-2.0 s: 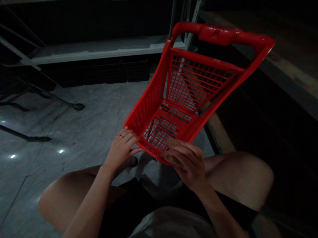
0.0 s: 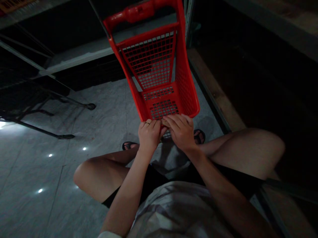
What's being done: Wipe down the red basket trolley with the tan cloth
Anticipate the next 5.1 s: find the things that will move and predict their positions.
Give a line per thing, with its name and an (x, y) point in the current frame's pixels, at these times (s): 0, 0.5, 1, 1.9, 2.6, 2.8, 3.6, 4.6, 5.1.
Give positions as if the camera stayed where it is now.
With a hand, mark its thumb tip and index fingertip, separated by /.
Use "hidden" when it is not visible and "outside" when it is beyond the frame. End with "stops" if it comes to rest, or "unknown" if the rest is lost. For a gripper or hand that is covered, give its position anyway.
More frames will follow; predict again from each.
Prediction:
red basket trolley: (157, 69) (139, 73) (127, 76) (118, 82) (118, 82) (118, 80) (114, 83) (110, 84) (110, 84)
tan cloth: (165, 123) (170, 107) (176, 96) (169, 126) (173, 105) (157, 128) (154, 137) (156, 132) (173, 101)
left hand: (167, 125)/(161, 126) (157, 120)/(152, 121) (154, 125)/(151, 125) (151, 127)/(150, 127) (150, 129)/(149, 129) (149, 129)/(149, 129) (149, 130)/(148, 130) (149, 128)/(148, 129) (149, 130)/(148, 132)
right hand: (169, 124)/(162, 118) (166, 114)/(162, 106) (180, 98)/(176, 94) (176, 129)/(170, 127) (175, 101)/(176, 98) (157, 129)/(157, 127) (153, 136)/(156, 136) (156, 133)/(157, 126) (170, 101)/(172, 96)

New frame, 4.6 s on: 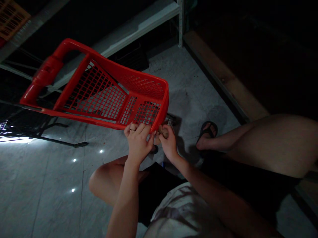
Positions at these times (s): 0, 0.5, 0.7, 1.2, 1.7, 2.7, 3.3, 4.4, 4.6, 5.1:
red basket trolley: (104, 93) (104, 93) (104, 90) (102, 90) (102, 93) (103, 104) (110, 102) (112, 103) (112, 103) (114, 99)
tan cloth: (161, 134) (175, 97) (167, 126) (176, 95) (174, 119) (170, 105) (159, 102) (179, 97) (183, 100) (141, 113)
left hand: (153, 132)/(152, 132) (154, 134)/(152, 135) (153, 133)/(153, 133) (154, 132)/(153, 133) (162, 121)/(163, 112) (147, 112)/(145, 113) (120, 119)/(115, 120) (89, 118)/(94, 125) (89, 116)/(95, 123) (92, 111)/(98, 121)
right hand: (162, 134)/(162, 126) (172, 98)/(174, 92) (164, 128)/(166, 122) (173, 98)/(176, 92) (174, 116)/(179, 112) (174, 111)/(170, 108) (168, 101)/(162, 101) (188, 105)/(176, 97) (164, 111)/(154, 102) (113, 122)/(102, 117)

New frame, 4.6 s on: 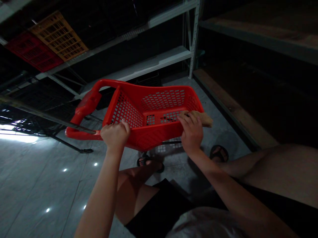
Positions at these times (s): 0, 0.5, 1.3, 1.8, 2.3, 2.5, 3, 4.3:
red basket trolley: (140, 114) (143, 111) (140, 112) (144, 106) (145, 105) (151, 103) (173, 99) (172, 115)
tan cloth: (201, 119) (164, 124) (197, 113) (187, 109) (162, 111) (164, 112) (170, 116) (218, 139)
left hand: (123, 121)/(121, 128) (126, 117)/(124, 126) (129, 121)/(126, 131) (132, 111)/(132, 120) (117, 127)/(118, 117) (112, 128)/(114, 124) (143, 118)/(140, 127) (146, 147)/(149, 159)
right hand: (184, 126)/(175, 117) (141, 129)/(133, 123) (196, 114)/(194, 115) (176, 111)/(175, 113) (161, 111)/(162, 112) unknown

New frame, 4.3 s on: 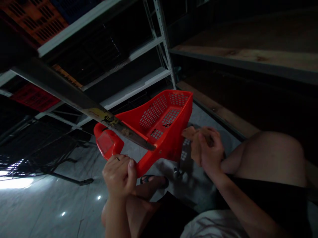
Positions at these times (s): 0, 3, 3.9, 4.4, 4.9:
red basket trolley: (149, 129) (147, 141) (154, 122) (153, 119) (150, 113)
tan cloth: (195, 140) (190, 120) (162, 141) (191, 106) (177, 110)
left hand: (131, 160)/(135, 169) (108, 202)/(118, 205) (121, 152)/(125, 161) (114, 143)/(120, 152) (128, 133)/(134, 141)
right hand: (197, 134)/(200, 132) (189, 121)/(191, 116) (161, 142)/(159, 138) (190, 109)/(190, 105) unknown

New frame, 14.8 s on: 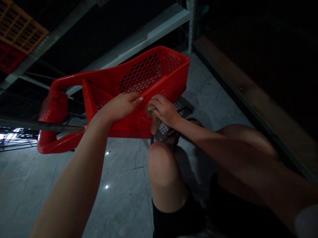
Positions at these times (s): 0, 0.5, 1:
tan cloth: (154, 117) (158, 101) (188, 78)
right hand: (154, 108)/(148, 107) (163, 104)/(158, 103) (190, 82)/(189, 77)

